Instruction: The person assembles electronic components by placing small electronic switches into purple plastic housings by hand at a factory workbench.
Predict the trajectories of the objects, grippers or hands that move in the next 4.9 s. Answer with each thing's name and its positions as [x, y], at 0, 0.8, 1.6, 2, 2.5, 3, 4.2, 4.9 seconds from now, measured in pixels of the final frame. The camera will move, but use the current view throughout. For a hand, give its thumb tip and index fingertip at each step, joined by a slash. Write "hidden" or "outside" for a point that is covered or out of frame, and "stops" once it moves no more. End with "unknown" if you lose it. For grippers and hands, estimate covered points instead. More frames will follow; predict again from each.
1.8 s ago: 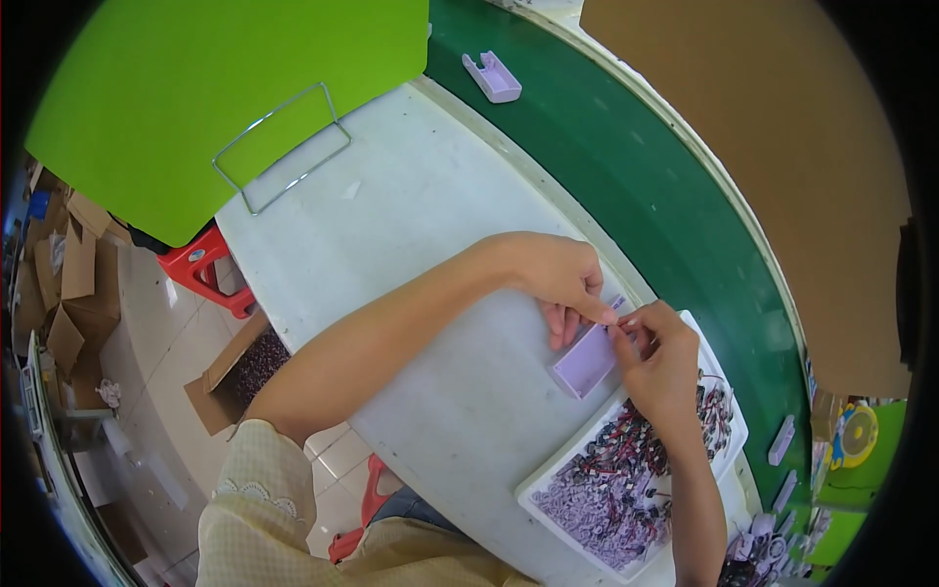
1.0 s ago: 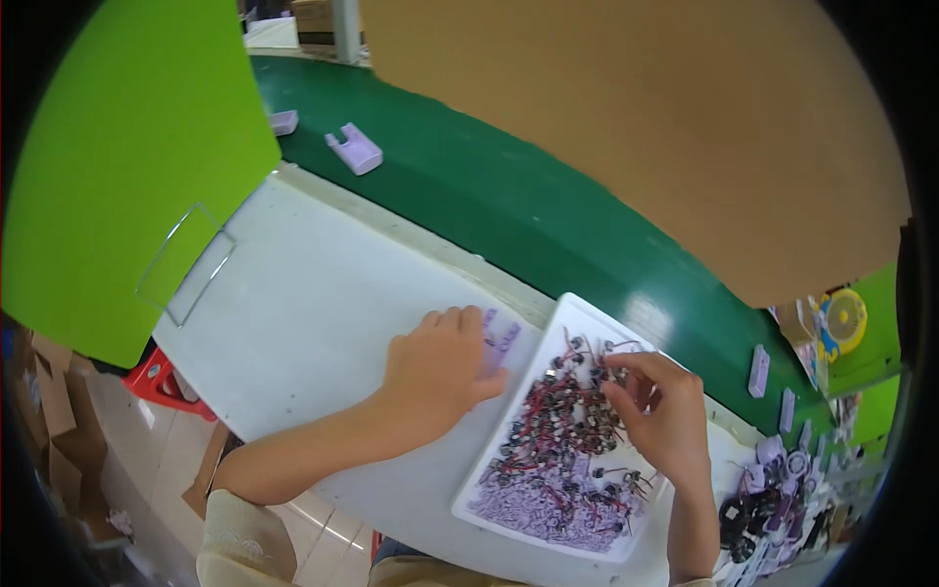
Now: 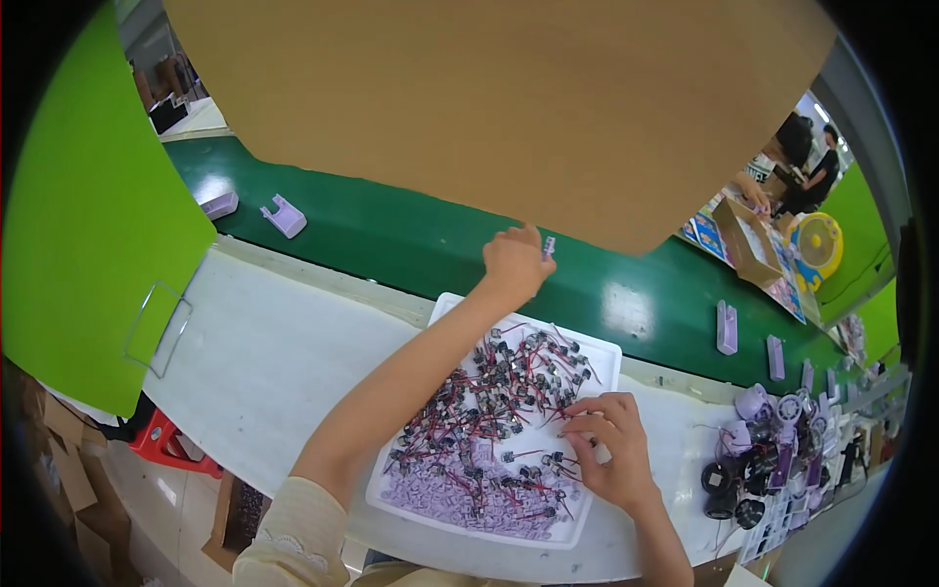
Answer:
purple plastic housing: [546, 252] [629, 322] stops
purple plastic housing: [285, 217] [286, 211] [362, 366] [359, 369] [359, 371] [353, 374] [518, 244] [522, 285]
small switch with red wires: [562, 420] [545, 462] [499, 425] [338, 347] [323, 342] [325, 346] [516, 230] [522, 266]
left hand: [543, 262]/[518, 231] [302, 218]/[268, 207] [368, 389]/[343, 334] [340, 412]/[382, 298] [357, 414]/[395, 324] [366, 414]/[400, 317] [521, 273]/[517, 226] [284, 241]/[258, 229]
right hand: [572, 431]/[566, 425] [559, 460]/[559, 452] [526, 434]/[525, 421] [401, 356]/[398, 349] [395, 348]/[394, 343] [398, 355]/[395, 344] [564, 469]/[567, 456] [554, 469]/[549, 464]

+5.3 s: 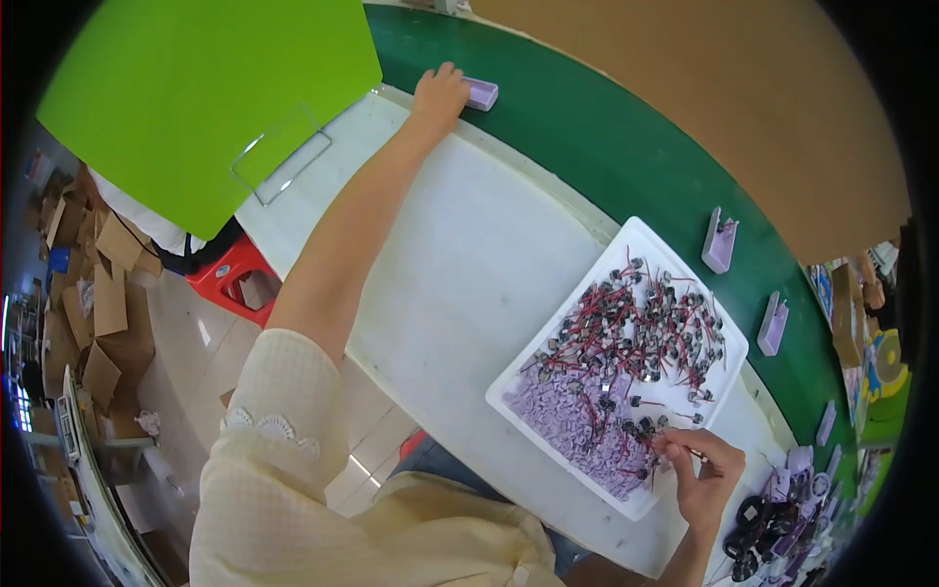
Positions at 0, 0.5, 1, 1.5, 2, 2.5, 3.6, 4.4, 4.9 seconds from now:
purple plastic housing: [472, 92] [469, 168] [505, 225] [542, 245] [533, 251] [524, 242] [524, 235] [592, 250] [580, 227]
small switch with red wires: [656, 446] [662, 428] [653, 425] [640, 304] [553, 221] [542, 221] [544, 223] [604, 234] [692, 248]
left hand: [454, 103]/[460, 92] [420, 163]/[445, 161] [480, 209]/[498, 218] [533, 262]/[529, 221] [563, 229]/[566, 238] [566, 226]/[569, 238] [568, 228]/[570, 238] [538, 264]/[529, 196] [499, 205]/[496, 202]
right hand: [665, 450]/[668, 436] [670, 438]/[676, 426] [658, 433]/[666, 420] [639, 327]/[640, 319] [567, 260]/[569, 255] [567, 256]/[573, 252] [569, 263]/[570, 260] [619, 298]/[624, 282] [699, 414]/[703, 403]

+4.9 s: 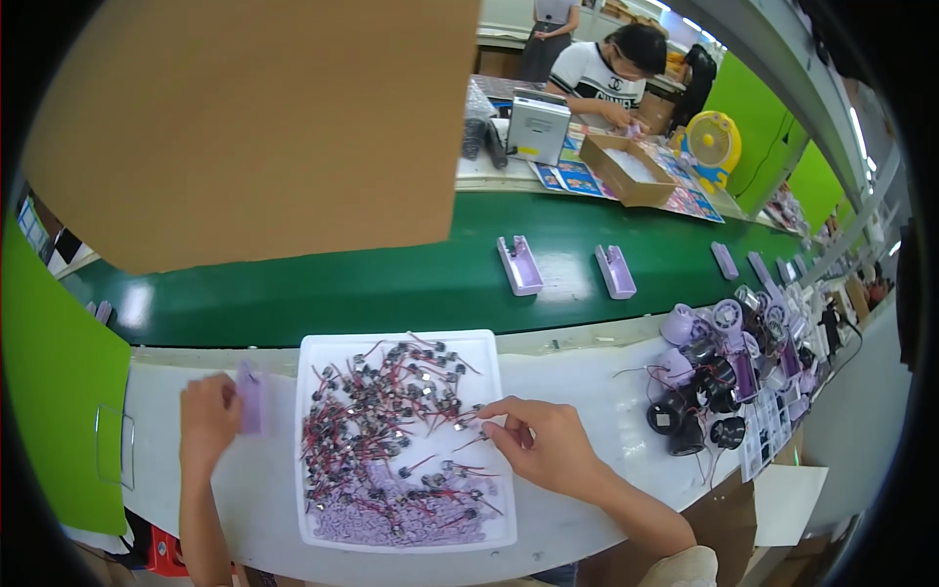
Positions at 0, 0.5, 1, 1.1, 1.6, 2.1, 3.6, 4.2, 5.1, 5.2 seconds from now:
purple plastic housing: [251, 399] [421, 261] [449, 256] stops
purple plastic housing: hidden hidden hidden hidden [103, 312] [103, 312] [103, 312] [132, 318] [223, 441] [223, 441]
small switch with red wires: [316, 350] [391, 294] [457, 248] [457, 248] [457, 248] hidden hidden hidden hidden hidden
small switch with red wires: hidden hidden hidden hidden [438, 432] [409, 449] [369, 436] [416, 408] [305, 413] [289, 434]
left hand: [237, 399]/[235, 397] [386, 242]/[385, 239] [418, 271]/[402, 276] [382, 282]/[374, 283] [235, 297]/[247, 300] [249, 299]/[261, 305] [240, 309]/[249, 319] [150, 321]/[146, 319] [276, 456]/[276, 443] [290, 466]/[301, 444]
right hand: [488, 430]/[484, 418] [459, 471]/[457, 459] [454, 449]/[447, 442] [448, 446]/[442, 438] [460, 443]/[445, 435] [429, 449]/[414, 447] [382, 435]/[367, 430] [419, 402]/[414, 397] [313, 418]/[315, 402] [296, 430]/[279, 405]

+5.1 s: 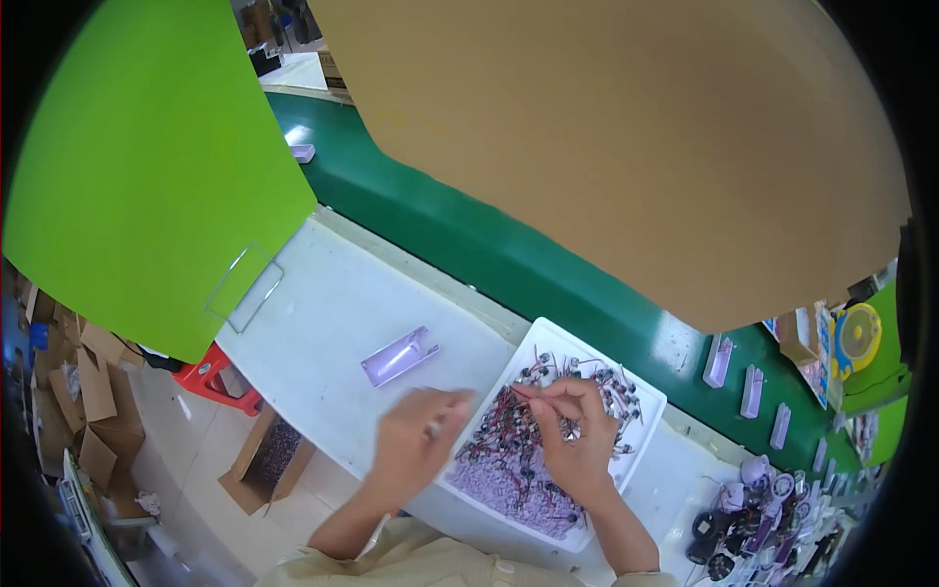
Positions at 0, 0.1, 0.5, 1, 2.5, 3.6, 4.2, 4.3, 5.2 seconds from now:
purple plastic housing: [399, 357] [399, 357] [399, 357] [399, 357] [399, 357] [399, 357] [399, 357] [399, 357] [446, 371]
small switch with red wires: [525, 395] [504, 406] [500, 421] [502, 434] [577, 440] [583, 466] [571, 460] [574, 462] [544, 426]
left hand: [462, 409]/[463, 395] [487, 432]/[497, 412] [495, 434]/[503, 415] [491, 439]/[497, 431] [407, 495]/[407, 493] [390, 487]/[390, 486] [366, 486]/[366, 487] [334, 496]/[334, 507] [449, 340]/[448, 325]
right hand: [531, 403]/[541, 392] [515, 407]/[522, 386] [509, 440]/[502, 400] [510, 444]/[508, 429] [585, 447]/[586, 435] [584, 468]/[587, 457] [581, 466]/[584, 458] [579, 461]/[582, 457] [552, 431]/[553, 424]

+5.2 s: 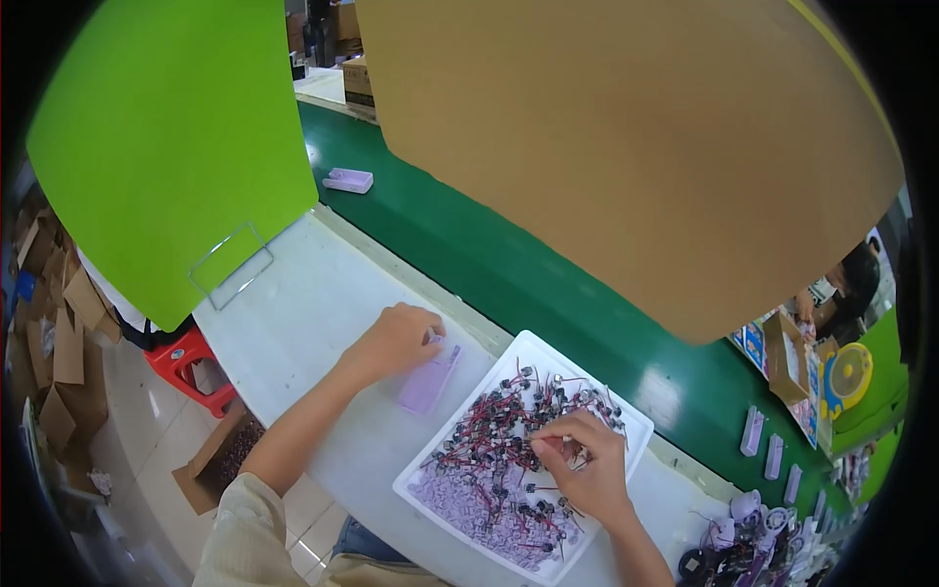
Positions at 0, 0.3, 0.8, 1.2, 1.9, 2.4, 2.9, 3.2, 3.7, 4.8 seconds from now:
purple plastic housing: [430, 377] [438, 378] [439, 394] [426, 395] [416, 399] [405, 400] [434, 390] [448, 385] [433, 342] [435, 344]
small switch with red wires: [530, 439] [513, 440] [425, 373] [394, 364] [384, 376] [372, 380] hidden hidden hidden [447, 321]
left hand: [437, 346]/[438, 332] [443, 339]/[440, 339] [450, 354]/[463, 352] [458, 361]/[474, 356] [462, 361]/[477, 359] [462, 362]/[476, 359] [424, 345]/[439, 328] [421, 316]/[437, 309] [470, 306]/[483, 296] [409, 293]/[428, 287]
right hand: [538, 446]/[540, 437] [520, 448]/[522, 439] [465, 375]/[467, 367] [470, 377]/[476, 373] [473, 380]/[482, 378] [474, 387]/[479, 381] [416, 376]/[420, 370] [282, 504]/[287, 488] [324, 441]/[342, 428] [546, 541]/[547, 529]

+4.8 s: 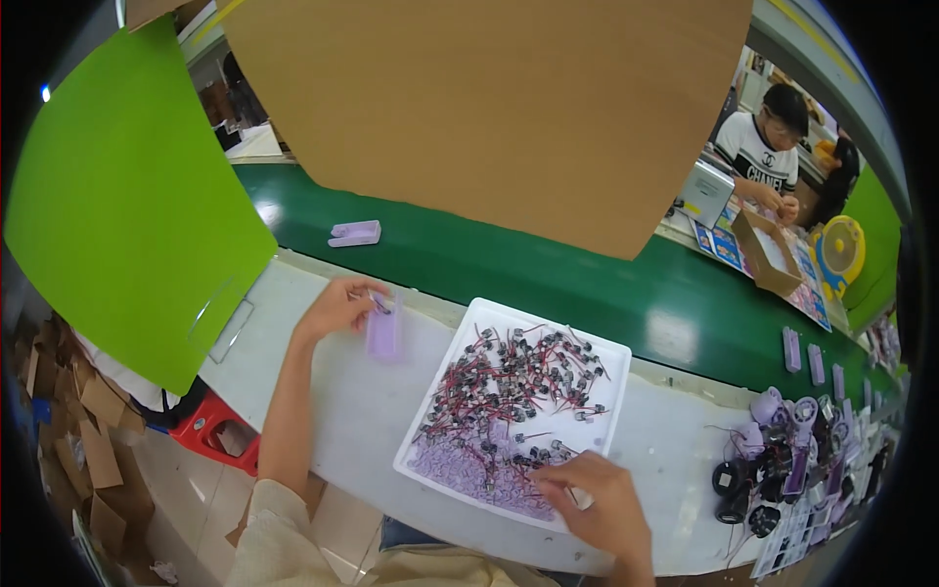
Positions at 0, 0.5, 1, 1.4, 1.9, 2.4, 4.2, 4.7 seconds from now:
purple plastic housing: [383, 329] [534, 264] [559, 278] stops
purple plastic housing: [355, 233] [355, 233] [368, 239] [399, 249] [402, 267] [412, 262] [474, 284] [479, 286]
small switch with red wires: [381, 305] [533, 246] [557, 263] stops
small switch with red wires: hidden [590, 418] [587, 420] [575, 416] [568, 410] [576, 416] [471, 263] [474, 262]
left hand: [372, 303]/[387, 293] [535, 235]/[531, 244] [426, 237]/[409, 221] [393, 265]/[382, 252] [393, 264]/[384, 256] [406, 271]/[390, 240] [452, 282]/[450, 276] [457, 289]/[455, 288]
right hand: [545, 486]/[540, 474] [608, 420]/[608, 407] [611, 428]/[607, 419] [589, 418]/[586, 409] [589, 409]/[589, 397] [601, 412]/[604, 404] [477, 262]/[478, 259] [477, 265]/[479, 260]

